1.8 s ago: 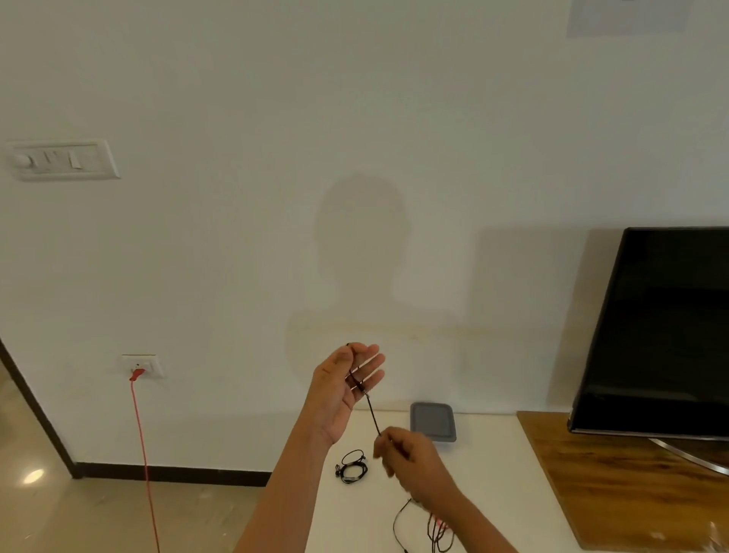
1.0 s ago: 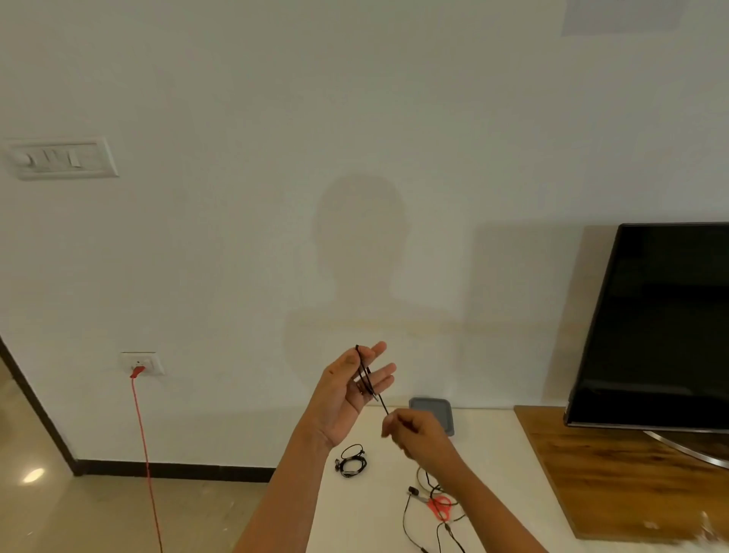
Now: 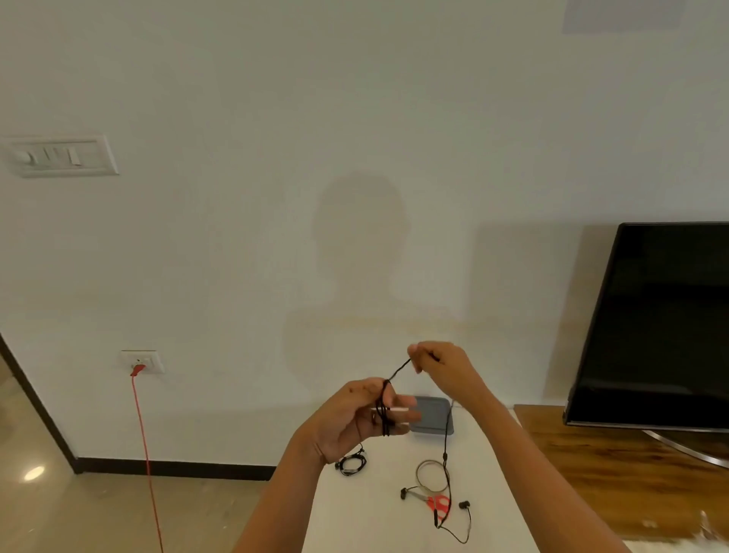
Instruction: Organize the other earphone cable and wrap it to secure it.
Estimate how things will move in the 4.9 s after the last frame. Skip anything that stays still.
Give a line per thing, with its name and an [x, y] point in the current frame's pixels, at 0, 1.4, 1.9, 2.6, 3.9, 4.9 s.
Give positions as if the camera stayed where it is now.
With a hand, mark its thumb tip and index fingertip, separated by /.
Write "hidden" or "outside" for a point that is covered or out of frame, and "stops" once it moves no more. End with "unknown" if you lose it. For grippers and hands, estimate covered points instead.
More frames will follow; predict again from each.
black wired earphones: [384, 408] [347, 393] [357, 365] [393, 416] [385, 404] [388, 419]
left hand: [385, 380]/[393, 404] [340, 362]/[337, 380] [345, 338]/[350, 350] [395, 393]/[407, 417] [388, 371]/[389, 394] [389, 393]/[405, 416]
right hand: [406, 351]/[414, 380] [422, 367]/[424, 392] [422, 387]/[424, 422] [413, 322]/[414, 347] [404, 367]/[408, 374] [402, 372]/[403, 372]

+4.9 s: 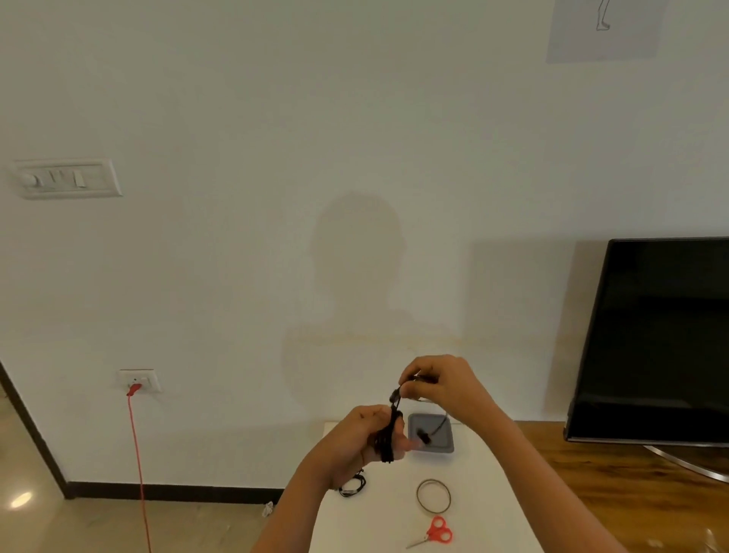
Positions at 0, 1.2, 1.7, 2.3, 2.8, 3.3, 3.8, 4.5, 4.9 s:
black wired earphones: [386, 437] [392, 439] [398, 446] [403, 460] [393, 443] [384, 451] [383, 428] [388, 432] [392, 450]
roll of clear tape: [433, 496] [433, 496] [433, 496] [433, 496] [433, 496] [431, 490] [404, 425] [408, 424] [416, 438]
left hand: [387, 410]/[403, 433] [396, 411]/[418, 423] [390, 426]/[412, 426] [395, 437]/[401, 449] [384, 440]/[390, 444] [374, 448]/[382, 453] [371, 422]/[381, 425] [395, 389]/[408, 405] [392, 397]/[411, 415]
right hand: [399, 388]/[401, 388] [388, 415]/[387, 412] [393, 423]/[389, 418] [404, 436]/[398, 435] [421, 450]/[420, 456] [419, 498]/[423, 498] [418, 417]/[407, 408] [416, 439]/[414, 423] [423, 441]/[425, 443]

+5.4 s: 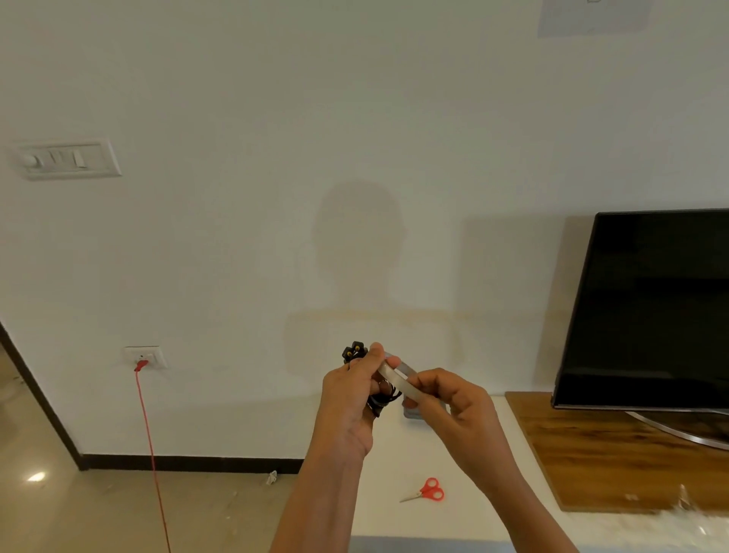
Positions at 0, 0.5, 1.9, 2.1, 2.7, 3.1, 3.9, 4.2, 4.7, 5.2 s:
black wired earphones: [378, 393] [390, 389] [377, 395] [379, 396] [392, 422] [396, 398] [393, 419] [410, 396] [400, 395] [393, 422]
roll of clear tape: [404, 384] [408, 378] [397, 392] [396, 389] [402, 404] [431, 451] [431, 453] [436, 452] [413, 420] [421, 417]
left hand: [382, 346]/[399, 361] [404, 362]/[409, 360] [382, 360]/[387, 362] [385, 363]/[389, 365] [400, 382]/[401, 401] [391, 400]/[400, 422] [412, 402]/[416, 428] [406, 396]/[422, 428] [395, 394]/[412, 412] [391, 410]/[402, 406]
right hand: [417, 395]/[401, 391] [409, 375]/[405, 393] [400, 410]/[391, 387] [403, 401]/[397, 393] [418, 397]/[408, 398] [418, 403]/[411, 406] [403, 398]/[401, 391] [406, 398]/[424, 385] [393, 413]/[407, 407] [403, 413]/[395, 401]

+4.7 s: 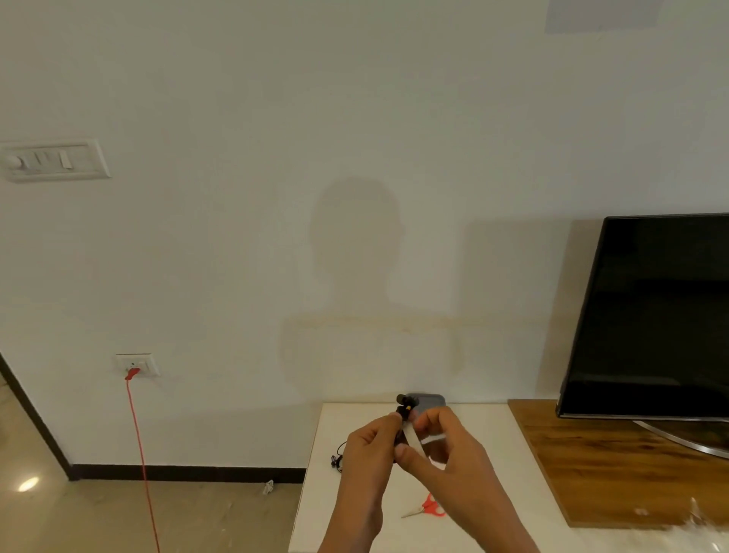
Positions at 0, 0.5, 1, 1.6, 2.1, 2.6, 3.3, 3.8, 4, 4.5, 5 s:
black wired earphones: [403, 416] [396, 444] [397, 442] [395, 441] [393, 438] [395, 440] [384, 431] [392, 456] [391, 464] [374, 449] [366, 450]
roll of clear tape: [418, 445] [428, 442] [426, 447] [424, 446] [420, 443] [423, 439] [411, 444] [411, 459] [408, 455] [390, 424] [392, 435]
left hand: [399, 415]/[417, 434] [393, 431]/[406, 427] [396, 434]/[401, 427] [392, 430]/[399, 427] [386, 429]/[399, 425] [386, 424]/[400, 422] [385, 435]/[387, 433] [394, 450]/[400, 457] [392, 450]/[402, 458] [377, 435]/[388, 447] [374, 448]/[381, 461]
right hand: [397, 438]/[412, 430] [408, 436]/[399, 425] [403, 418]/[402, 418] [401, 420]/[402, 422] [399, 423]/[398, 422] [398, 419]/[401, 423] [389, 431]/[376, 425] [402, 443]/[387, 431] [397, 450]/[393, 439] [391, 460]/[395, 449] [389, 471]/[391, 461]

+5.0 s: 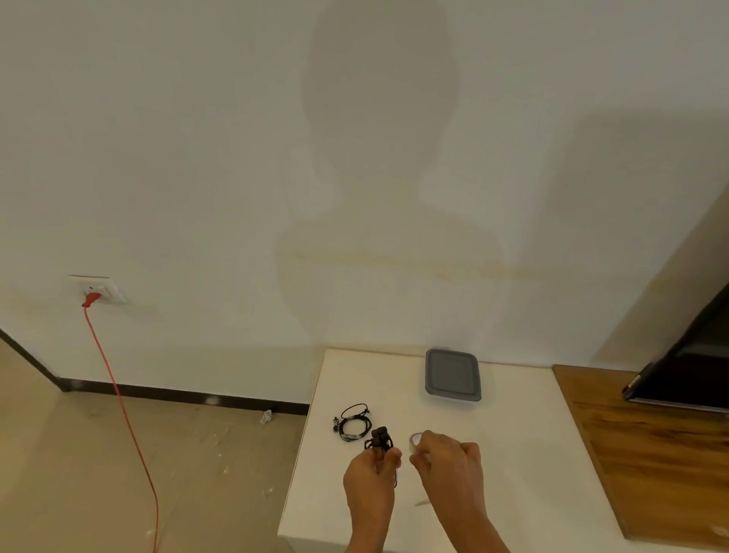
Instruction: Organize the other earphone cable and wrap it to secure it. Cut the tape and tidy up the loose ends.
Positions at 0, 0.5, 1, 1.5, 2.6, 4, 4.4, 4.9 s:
black wired earphones: [382, 447] [380, 468] [378, 478] [372, 486] [367, 488] [393, 415] [412, 427] [433, 442]
roll of clear tape: [424, 448] [412, 451] [400, 466] stops
small red-handled scissors: [425, 502] [425, 502] [452, 505] [453, 514] [397, 499] [408, 516] stops
left hand: [393, 445]/[401, 465] [390, 466]/[394, 483] [387, 473]/[389, 493] [381, 480]/[383, 500] [374, 480]/[381, 497] [403, 411]/[413, 416] [422, 417]/[426, 414] [439, 440]/[436, 425]
right hand: [410, 473]/[415, 466] [404, 464]/[403, 459] [461, 550]/[457, 514] outside/[472, 548] [388, 482]/[393, 513] [407, 435]/[404, 416] [427, 438]/[421, 419] [451, 450]/[435, 432]

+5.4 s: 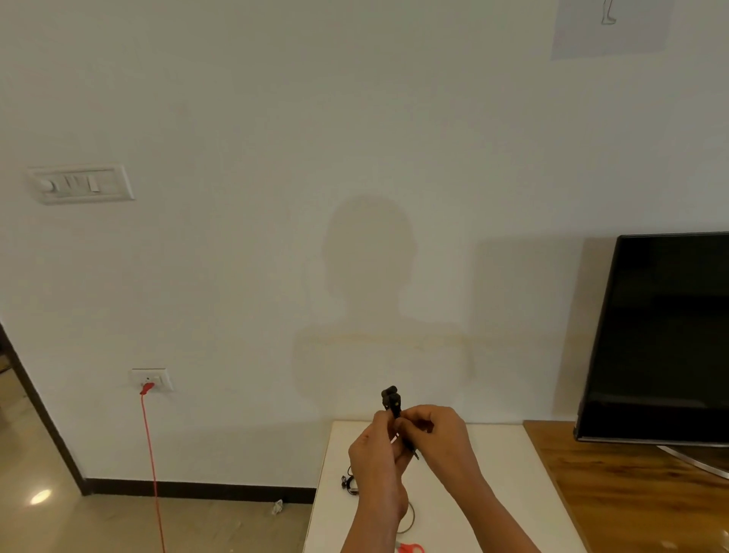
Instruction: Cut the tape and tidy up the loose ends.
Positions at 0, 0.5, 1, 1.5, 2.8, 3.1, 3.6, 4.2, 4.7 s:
black wired earphones: [399, 420] [408, 428] [408, 430] [409, 426] [405, 440] [403, 447] [402, 455] [400, 447] [403, 475]
left hand: [395, 417]/[405, 415] [402, 428]/[403, 419] [402, 428]/[403, 420] [409, 429]/[401, 428] [404, 424]/[408, 432] [401, 433]/[406, 438] [396, 440]/[399, 443] [393, 437]/[396, 439] [404, 470]/[384, 465]
right hand: [399, 420]/[391, 424] [407, 417]/[400, 428] [410, 421]/[406, 431] [417, 422]/[412, 426] [413, 440]/[407, 440] [414, 446]/[404, 447] [414, 445]/[415, 431] [409, 448]/[403, 437] [413, 476]/[404, 478]

